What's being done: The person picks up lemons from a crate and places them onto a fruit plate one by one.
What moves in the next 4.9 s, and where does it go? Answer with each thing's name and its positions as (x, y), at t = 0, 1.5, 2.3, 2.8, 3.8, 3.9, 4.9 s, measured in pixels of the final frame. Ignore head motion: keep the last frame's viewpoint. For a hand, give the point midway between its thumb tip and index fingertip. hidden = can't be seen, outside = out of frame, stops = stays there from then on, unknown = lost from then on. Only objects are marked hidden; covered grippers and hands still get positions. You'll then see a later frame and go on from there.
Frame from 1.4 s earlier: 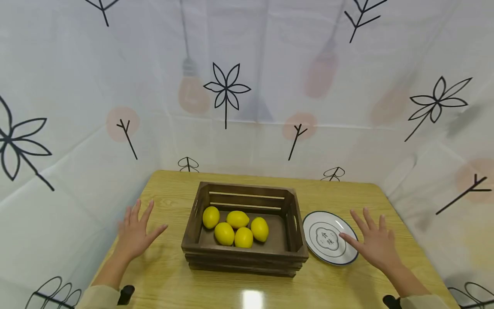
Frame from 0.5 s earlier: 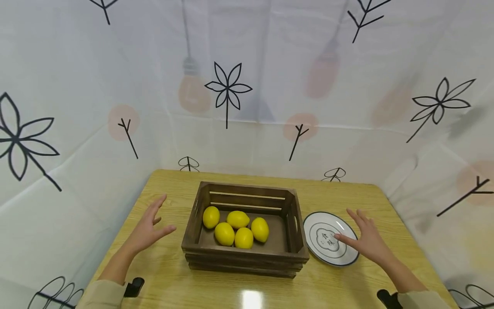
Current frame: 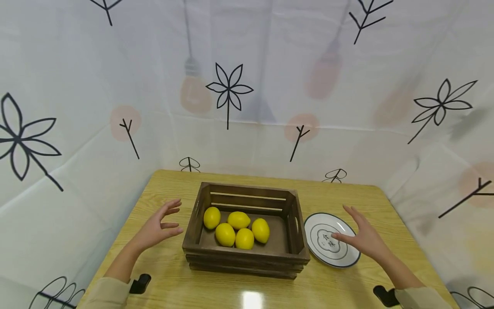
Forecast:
left hand: (188, 215) (198, 220) stops
right hand: (346, 221) (331, 207) (318, 200) (310, 198) (294, 197) (293, 197) (277, 194)

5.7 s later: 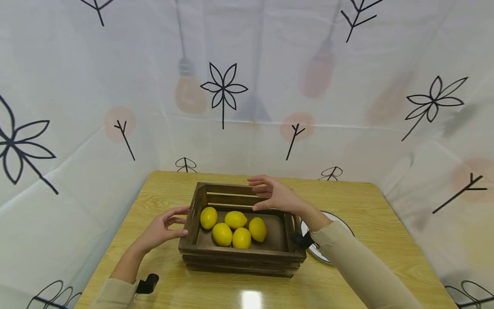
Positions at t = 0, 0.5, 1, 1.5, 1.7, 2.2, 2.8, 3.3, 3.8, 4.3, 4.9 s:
yellow lemon: (235, 220) (235, 220) (235, 220) (235, 220) (235, 220) (235, 220) (233, 219) (226, 214) (220, 207) (219, 203) (228, 199)
right hand: (257, 195) (247, 197) (242, 200) (237, 208) (236, 214) (239, 221) (236, 222) (230, 216) (225, 206) (225, 202) (235, 197)

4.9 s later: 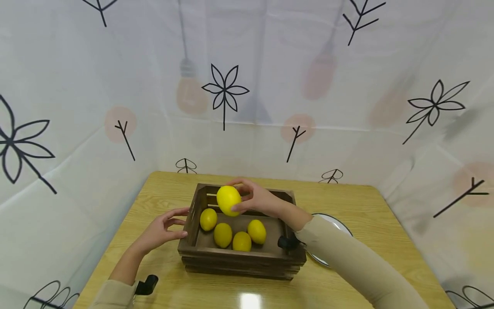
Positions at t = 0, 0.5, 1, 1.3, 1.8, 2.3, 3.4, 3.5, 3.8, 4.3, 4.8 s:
yellow lemon: (228, 200) (241, 199) (256, 198) (265, 197) (279, 196) (294, 196) (317, 193) (319, 193) (321, 194) (321, 201) (319, 210)
right hand: (236, 198) (247, 195) (263, 193) (273, 193) (287, 193) (303, 192) (326, 189) (328, 189) (329, 190) (329, 197) (328, 207)

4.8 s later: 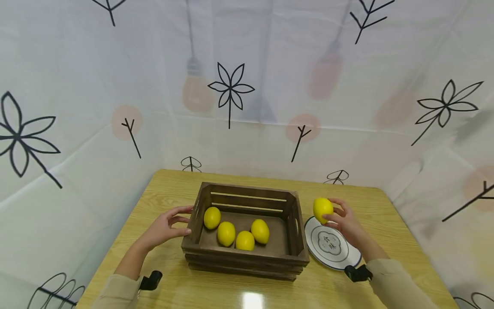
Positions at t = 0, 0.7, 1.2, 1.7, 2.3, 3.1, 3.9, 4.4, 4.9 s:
yellow lemon: (323, 211) (322, 223) stops
right hand: (333, 208) (331, 221) (328, 223) (334, 223) (341, 216) (333, 204) (317, 194) (306, 190) (296, 187)

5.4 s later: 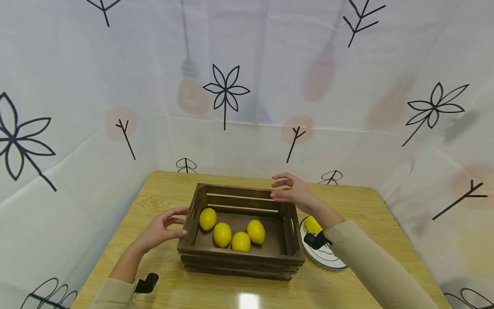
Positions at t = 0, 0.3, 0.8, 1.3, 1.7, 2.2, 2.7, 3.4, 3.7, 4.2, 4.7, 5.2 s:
yellow lemon: (256, 232) (256, 232) (256, 232) (256, 232) (256, 232) (257, 230) (258, 234) (244, 224) (240, 217) (245, 206) (256, 201) (271, 199)
right hand: (279, 187) (272, 187) (259, 192) (251, 212) (255, 225) (262, 232) (262, 237) (251, 226) (246, 219) (250, 208) (261, 203) (278, 201)

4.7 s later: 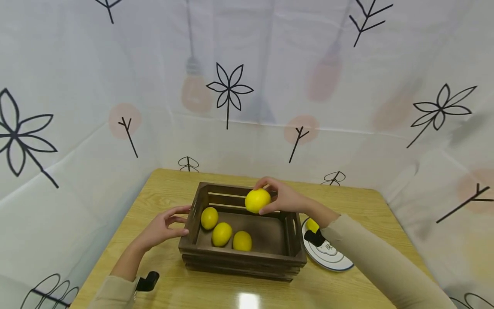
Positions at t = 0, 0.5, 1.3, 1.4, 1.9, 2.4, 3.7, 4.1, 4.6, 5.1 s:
yellow lemon: (258, 201) (273, 200) (292, 204) (295, 205) (306, 205) (320, 207) (337, 212) (339, 215) (340, 221) (339, 226)
right hand: (263, 203) (280, 202) (300, 206) (302, 207) (314, 207) (326, 207) (344, 211) (346, 214) (347, 220) (347, 225)

